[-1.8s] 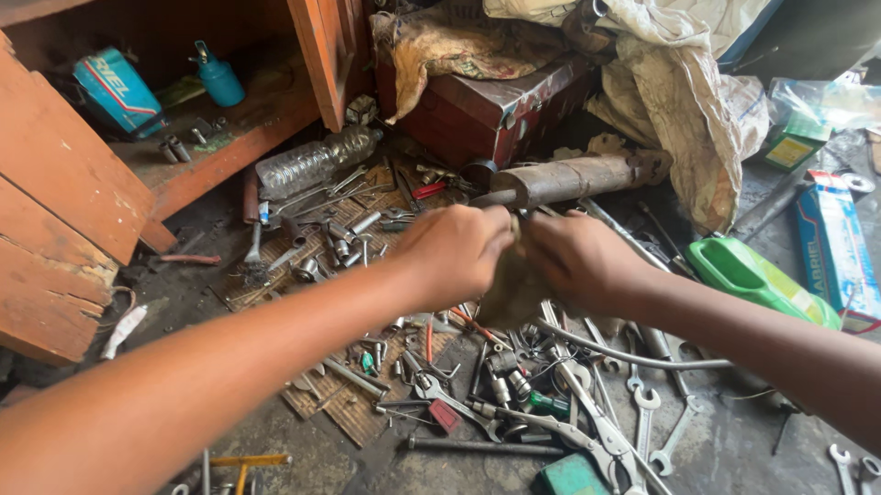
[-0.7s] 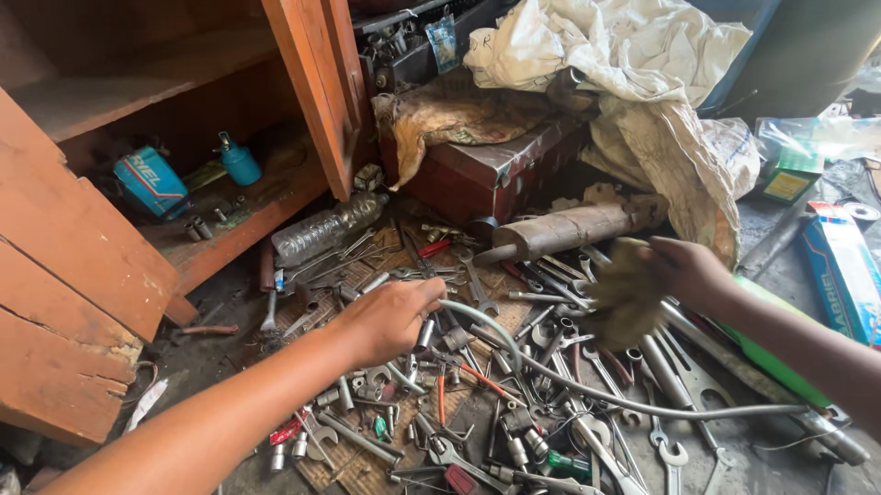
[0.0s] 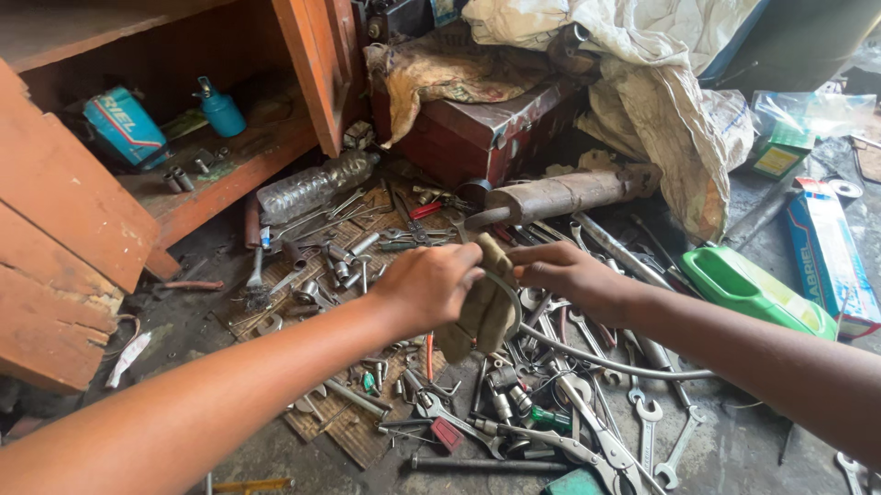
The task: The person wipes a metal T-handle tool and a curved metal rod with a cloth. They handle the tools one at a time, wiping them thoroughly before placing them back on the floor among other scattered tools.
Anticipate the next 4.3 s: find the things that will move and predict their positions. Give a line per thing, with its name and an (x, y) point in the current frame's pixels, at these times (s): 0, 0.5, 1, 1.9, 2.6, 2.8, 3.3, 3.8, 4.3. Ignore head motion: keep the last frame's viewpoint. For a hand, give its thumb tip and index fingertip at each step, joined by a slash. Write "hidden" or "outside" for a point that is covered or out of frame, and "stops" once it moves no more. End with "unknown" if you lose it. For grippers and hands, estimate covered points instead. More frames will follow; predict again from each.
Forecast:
dirty olive-brown cloth: (482, 302) (502, 314) (507, 301) (543, 279) (643, 313) (623, 294) (532, 290) (514, 299) (544, 300)
curved pale grey rod: (507, 292) (512, 298) (508, 281) (501, 253) (381, 190) (347, 171) (438, 241) (490, 196) (462, 221)
left hand: (477, 275)/(469, 267) (479, 292)/(476, 281) (480, 281)/(492, 264) (458, 259)/(478, 252) (336, 199)/(333, 194) (336, 187)/(334, 196) (440, 251)/(443, 255) (462, 267)/(472, 254) (490, 304)/(505, 292)
right hand: (517, 266)/(501, 266) (529, 261)/(506, 270) (530, 276)/(516, 262) (512, 294)/(524, 283) (619, 273)/(625, 270) (618, 265)/(621, 259) (555, 247)/(536, 235) (502, 251)/(483, 244) (523, 251)/(507, 229)

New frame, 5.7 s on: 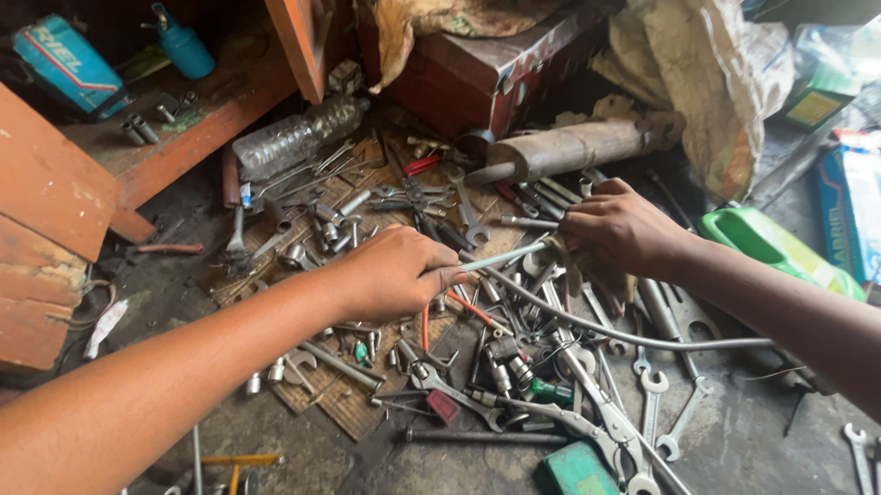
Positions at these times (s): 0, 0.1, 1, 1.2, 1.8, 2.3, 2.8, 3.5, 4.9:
dirty olive-brown cloth: (595, 268) (602, 261) (708, 171) (669, 206) (739, 231) (863, 256) (698, 228) (504, 248) (606, 261)
curved pale grey rod: (502, 257) (512, 245) (572, 126) (597, 141) (637, 203) (501, 234) (535, 229) hidden (498, 239)
left hand: (464, 276)/(443, 285) (466, 270)/(452, 279) (527, 159)/(549, 220) (583, 180)/(578, 201) (603, 225)/(596, 255) (466, 240)/(473, 255) (477, 241)/(487, 262) (471, 243)/(475, 244) (432, 250)/(437, 243)
right hand: (582, 249)/(579, 236) (599, 239)/(597, 221) (749, 96)/(746, 77) (693, 137)/(692, 118) (743, 176)/(737, 153) (821, 188)/(815, 181) (697, 170)/(697, 165) (531, 254)/(500, 211) (605, 244)/(615, 226)

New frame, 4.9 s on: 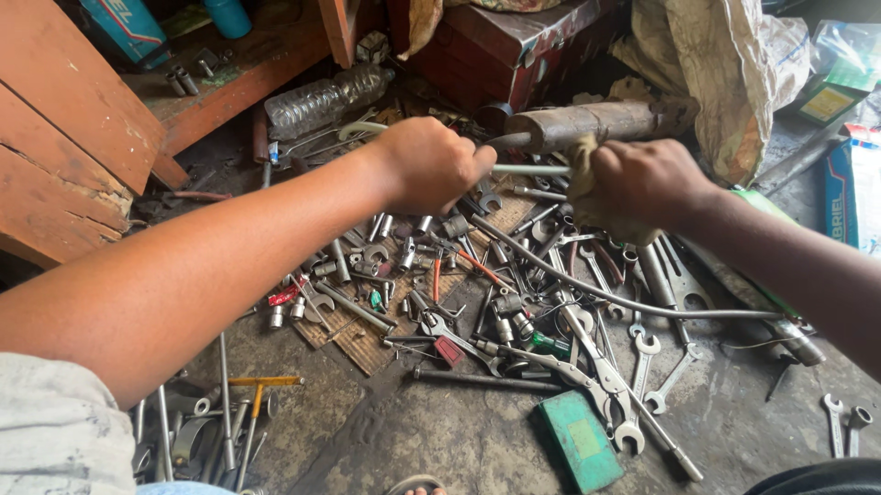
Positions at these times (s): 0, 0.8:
dirty olive-brown cloth: (603, 199) (717, 217)
curved pale grey rod: (509, 169) (418, 142)
left hand: (453, 167)/(457, 163) (384, 137)/(396, 130)
right hand: (603, 184)/(613, 168) (701, 176)/(702, 179)

